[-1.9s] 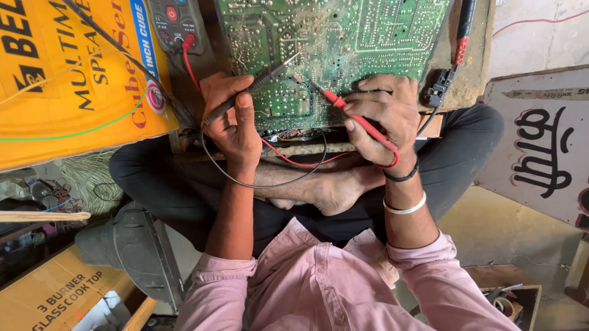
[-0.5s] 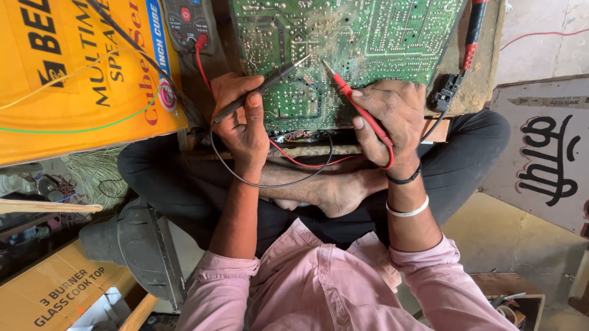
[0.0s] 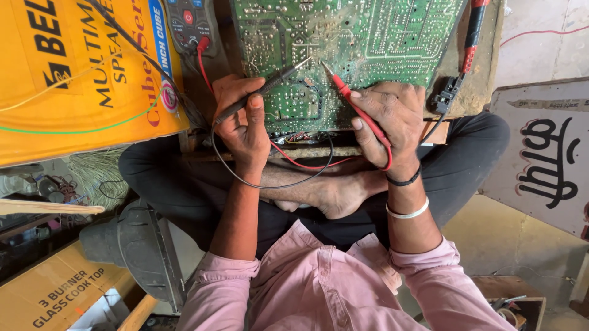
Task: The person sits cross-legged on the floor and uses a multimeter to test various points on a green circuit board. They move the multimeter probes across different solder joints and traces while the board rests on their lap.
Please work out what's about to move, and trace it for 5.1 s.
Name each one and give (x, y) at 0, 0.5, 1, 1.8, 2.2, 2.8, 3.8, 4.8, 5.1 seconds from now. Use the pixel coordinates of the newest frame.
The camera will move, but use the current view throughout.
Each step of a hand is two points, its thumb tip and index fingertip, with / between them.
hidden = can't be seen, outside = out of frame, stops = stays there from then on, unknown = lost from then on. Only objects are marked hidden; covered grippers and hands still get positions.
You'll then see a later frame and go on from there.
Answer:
right hand: (350, 118)/(355, 95) (352, 116)/(355, 93) (350, 112)/(351, 93) (351, 114)/(351, 97) (350, 116)/(350, 97) (356, 115)/(361, 102) (352, 120)/(352, 99) (350, 121)/(347, 101) (352, 126)/(348, 104)

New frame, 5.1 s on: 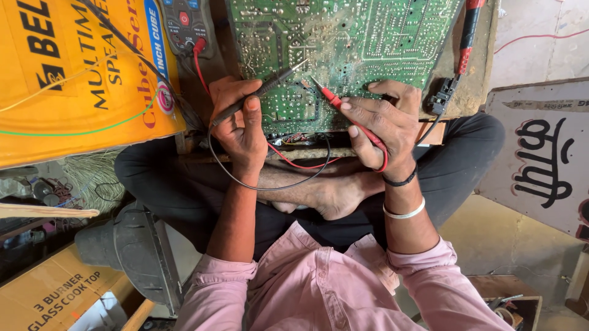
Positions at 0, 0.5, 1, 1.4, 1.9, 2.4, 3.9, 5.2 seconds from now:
right hand: (348, 126)/(344, 106) (347, 123)/(343, 102) (346, 119)/(343, 101) (344, 119)/(345, 104) (342, 121)/(348, 103) (352, 120)/(358, 103) (344, 113)/(342, 106) (347, 119)/(347, 109)

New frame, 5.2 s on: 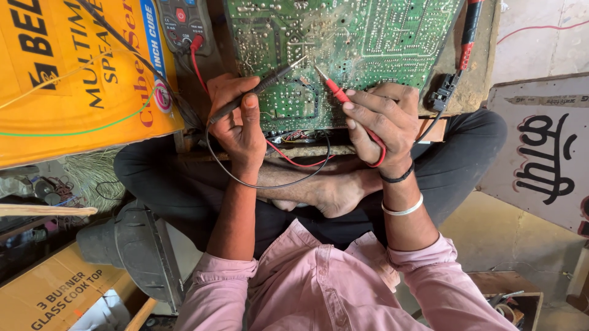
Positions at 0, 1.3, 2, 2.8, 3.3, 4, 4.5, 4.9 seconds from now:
black multimeter probe: (257, 88) (257, 89) (257, 90) (258, 87) (256, 87) (248, 73) (234, 72) (231, 75)
red multimeter probe: (350, 106) (379, 108) (386, 93) (386, 101) (387, 107) (402, 115) (406, 115) (444, 110)
left hand: (254, 98)/(257, 82) (254, 97)/(256, 82) (256, 97)/(257, 83) (254, 96)/(254, 82) (249, 93)/(251, 78) (240, 80)/(245, 65) (224, 76)/(233, 61) (218, 76)/(227, 62)
right hand: (347, 116)/(347, 106) (412, 132)/(398, 97) (379, 112)/(393, 97) (377, 107)/(389, 100) (377, 107)/(384, 98) (397, 112)/(402, 88) (404, 116)/(401, 91) (454, 127)/(460, 75)

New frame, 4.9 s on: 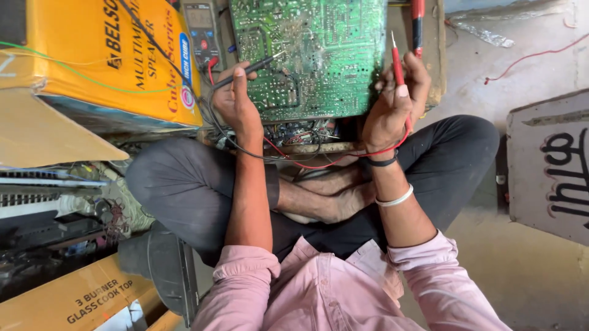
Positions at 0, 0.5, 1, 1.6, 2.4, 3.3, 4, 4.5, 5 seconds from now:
black multimeter probe: (247, 71) (252, 64) (261, 66) (263, 80) stops
red multimeter probe: (400, 81) (391, 77) (344, 86) (333, 77) (333, 79) (335, 74) stops
left hand: (237, 69)/(245, 63) (244, 66)/(250, 59) (254, 66)/(260, 64) (257, 79)/(260, 79) stops
right hand: (407, 89)/(410, 56) (399, 86)/(399, 56) (331, 79)/(337, 71) (322, 74)/(329, 62) (322, 77)/(327, 62) (329, 78)/(334, 65) (333, 76)/(336, 66) stops

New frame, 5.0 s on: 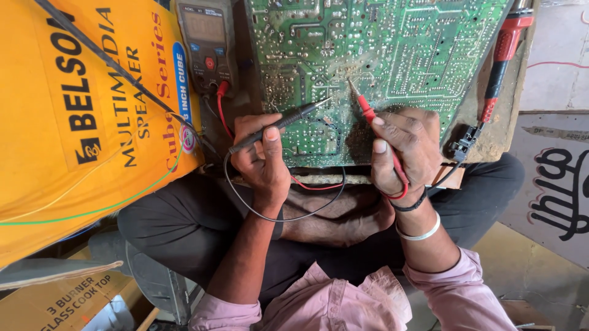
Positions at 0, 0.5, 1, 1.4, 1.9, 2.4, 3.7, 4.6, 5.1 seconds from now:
red multimeter probe: (377, 129) (377, 129) (418, 122) (383, 137) (378, 129) (400, 123) (378, 131) (379, 126) (388, 131)
right hand: (376, 132)/(379, 122) (375, 137)/(376, 119) (416, 143)/(423, 114) (377, 136)/(381, 124) (373, 130)/(375, 119) (396, 130)/(398, 110) (373, 130)/(375, 119) (373, 129)/(379, 117) (385, 134)/(387, 122)

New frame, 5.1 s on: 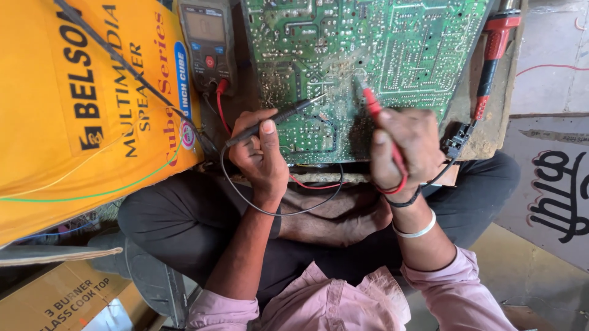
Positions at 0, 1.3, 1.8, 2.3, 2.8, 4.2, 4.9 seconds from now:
red multimeter probe: (382, 124) (381, 131) (369, 143) (365, 140) (362, 139) (364, 143) (380, 144)
right hand: (379, 127)/(381, 115) (379, 149)/(377, 118) (353, 132)/(356, 120) (349, 134)/(353, 118) (346, 133)/(350, 118) (347, 132)/(350, 121) (362, 128)/(370, 120)

